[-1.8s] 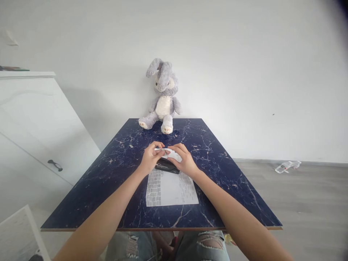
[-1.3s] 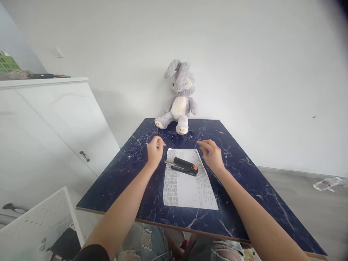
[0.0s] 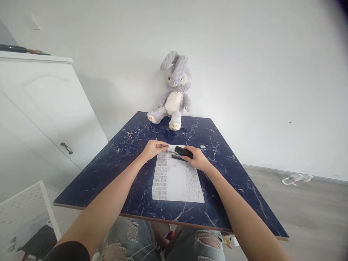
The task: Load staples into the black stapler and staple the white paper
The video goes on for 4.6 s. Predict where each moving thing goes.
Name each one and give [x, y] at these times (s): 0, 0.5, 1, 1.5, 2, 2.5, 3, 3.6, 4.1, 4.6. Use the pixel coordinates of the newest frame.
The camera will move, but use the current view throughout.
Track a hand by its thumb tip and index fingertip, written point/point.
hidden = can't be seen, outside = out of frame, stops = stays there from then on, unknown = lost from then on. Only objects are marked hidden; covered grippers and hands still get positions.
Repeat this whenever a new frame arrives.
black stapler: [183, 153] [182, 155] [182, 155] [183, 157] [195, 147] [197, 156] [202, 157] [200, 167] [197, 169] [195, 171]
white printed paper: [177, 177] [177, 177] [177, 177] [177, 177] [177, 174] [171, 169] [171, 170] [168, 166] [164, 164] [165, 164]
left hand: [169, 150]/[169, 146] [172, 155]/[173, 153] [171, 155]/[173, 154] [173, 158]/[174, 153] [178, 155]/[179, 152] [175, 163]/[179, 154] [184, 172]/[193, 167] [185, 171]/[191, 172] [186, 173]/[189, 171] [188, 183]/[194, 166]
right hand: [182, 157]/[182, 154] [183, 158]/[183, 155] [183, 158]/[183, 156] [183, 159]/[182, 155] [193, 149]/[194, 147] [198, 158]/[197, 155] [202, 158]/[201, 155] [202, 172]/[200, 169] [199, 176]/[197, 170] [196, 178]/[191, 171]

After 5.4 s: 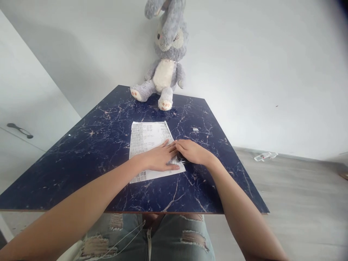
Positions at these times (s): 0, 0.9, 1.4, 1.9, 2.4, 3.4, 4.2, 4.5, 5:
black stapler: [182, 154] [192, 154] [171, 142] [199, 158] [202, 161] [202, 161] [122, 150] [144, 152] [182, 156]
white printed paper: [154, 150] [154, 150] [153, 152] [180, 159] [181, 161] [152, 158] [118, 154] [130, 157] [162, 160]
left hand: [180, 170]/[187, 151] [177, 172]/[184, 147] [154, 127]/[151, 135] [168, 144]/[171, 138] [167, 146]/[172, 141] [94, 101]/[98, 111] [92, 110]/[93, 120] [113, 117]/[114, 126] [160, 146]/[164, 137]
right hand: [176, 145]/[175, 152] [192, 159]/[192, 154] [167, 140]/[171, 140] [200, 149]/[200, 149] [193, 128]/[188, 127] [158, 126]/[163, 119] [118, 134]/[117, 129] [141, 148]/[135, 138] [175, 156]/[178, 149]

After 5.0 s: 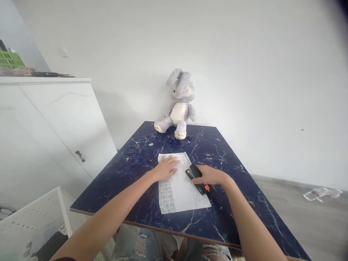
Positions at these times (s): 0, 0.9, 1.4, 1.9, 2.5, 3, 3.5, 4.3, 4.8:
black stapler: [197, 179] [184, 172] [179, 160] [183, 159] [186, 168] [186, 168] [186, 168] [182, 165] [184, 166]
left hand: [178, 170]/[182, 162] [172, 148]/[177, 154] [176, 153]/[177, 155] [172, 150]/[172, 152] [181, 162]/[182, 157] [174, 155]/[173, 150] [153, 149]/[155, 146] [173, 155]/[177, 156] [174, 160]/[177, 159]
right hand: [192, 179]/[194, 173] [188, 181]/[182, 171] [187, 161]/[178, 156] [188, 163]/[182, 156] [183, 162]/[181, 157] [193, 156]/[188, 151] [206, 157]/[207, 158] [183, 169]/[184, 167] [183, 170]/[185, 168]

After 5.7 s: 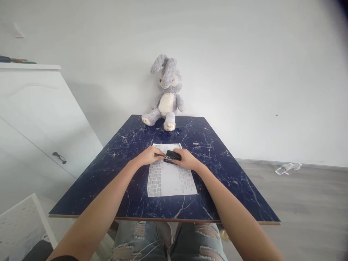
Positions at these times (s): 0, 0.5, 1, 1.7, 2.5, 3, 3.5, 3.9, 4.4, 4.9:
black stapler: [172, 157] [175, 159] [191, 148] [182, 157] [182, 158] [181, 159] [175, 159] [175, 159] [192, 145] [180, 153]
white printed paper: [171, 173] [171, 173] [164, 157] [153, 154] [153, 154] [153, 156] [154, 156] [154, 155] [162, 159] [179, 172]
left hand: [163, 158]/[166, 156] [170, 164]/[170, 154] [168, 156]/[167, 147] [172, 159]/[175, 151] [174, 166]/[178, 156] [176, 166]/[179, 158] [176, 168]/[174, 150] [174, 169]/[173, 151] [174, 168]/[178, 156] [180, 187]/[189, 183]
right hand: [173, 160]/[175, 159] [172, 164]/[173, 161] [188, 148]/[191, 146] [182, 162]/[181, 159] [183, 163]/[182, 160] [179, 165]/[182, 161] [176, 154]/[178, 155] [174, 155]/[175, 156] [192, 147]/[195, 148] [180, 157]/[183, 155]

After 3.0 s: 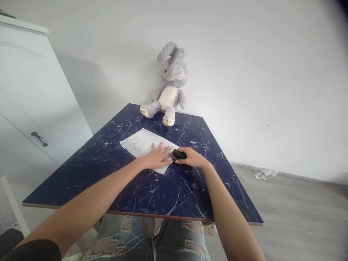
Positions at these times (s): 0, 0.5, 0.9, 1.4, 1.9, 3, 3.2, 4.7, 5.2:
black stapler: [179, 156] [172, 156] [172, 155] [191, 144] [178, 149] [176, 148] [168, 146] [176, 153] [175, 154]
white printed paper: [150, 149] [150, 150] [150, 149] [159, 154] [175, 169] [173, 176] stops
left hand: [173, 162]/[176, 155] [172, 165]/[172, 146] [170, 165]/[170, 147] [170, 165]/[175, 153] [175, 184]/[184, 181] [160, 136]/[162, 139] [163, 138]/[163, 140] [165, 137]/[166, 136] [168, 143]/[169, 143]
right hand: [176, 162]/[179, 159] [174, 151]/[175, 152] [172, 151]/[172, 152] [190, 145]/[193, 146] [178, 154]/[180, 152] [179, 153]/[173, 146] [177, 149]/[167, 143] [185, 141]/[183, 141] [173, 147]/[174, 145]

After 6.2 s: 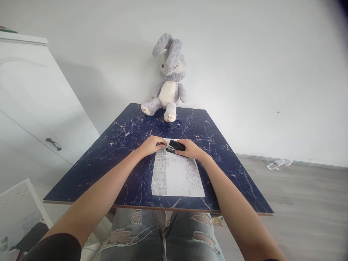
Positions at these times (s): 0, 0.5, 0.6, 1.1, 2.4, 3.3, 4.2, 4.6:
black stapler: [176, 147] [177, 147] [177, 147] [179, 146] [192, 136] [190, 136] [195, 137] [188, 141]
white printed paper: [176, 170] [176, 170] [176, 170] [176, 170] [176, 170] [177, 168] [169, 154] [164, 152]
left hand: [167, 146]/[168, 147] [162, 147]/[167, 147] [163, 148]/[167, 146] [170, 148]/[170, 143] [167, 149]/[169, 147] [179, 163]/[186, 157] [168, 150]/[173, 145] [171, 152]/[174, 144]
right hand: [176, 152]/[178, 149] [176, 151]/[179, 149] [176, 151]/[180, 150] [175, 148]/[180, 148] [190, 135]/[192, 138] [189, 135]/[191, 139] [194, 136]/[196, 138] [187, 143]/[190, 143]

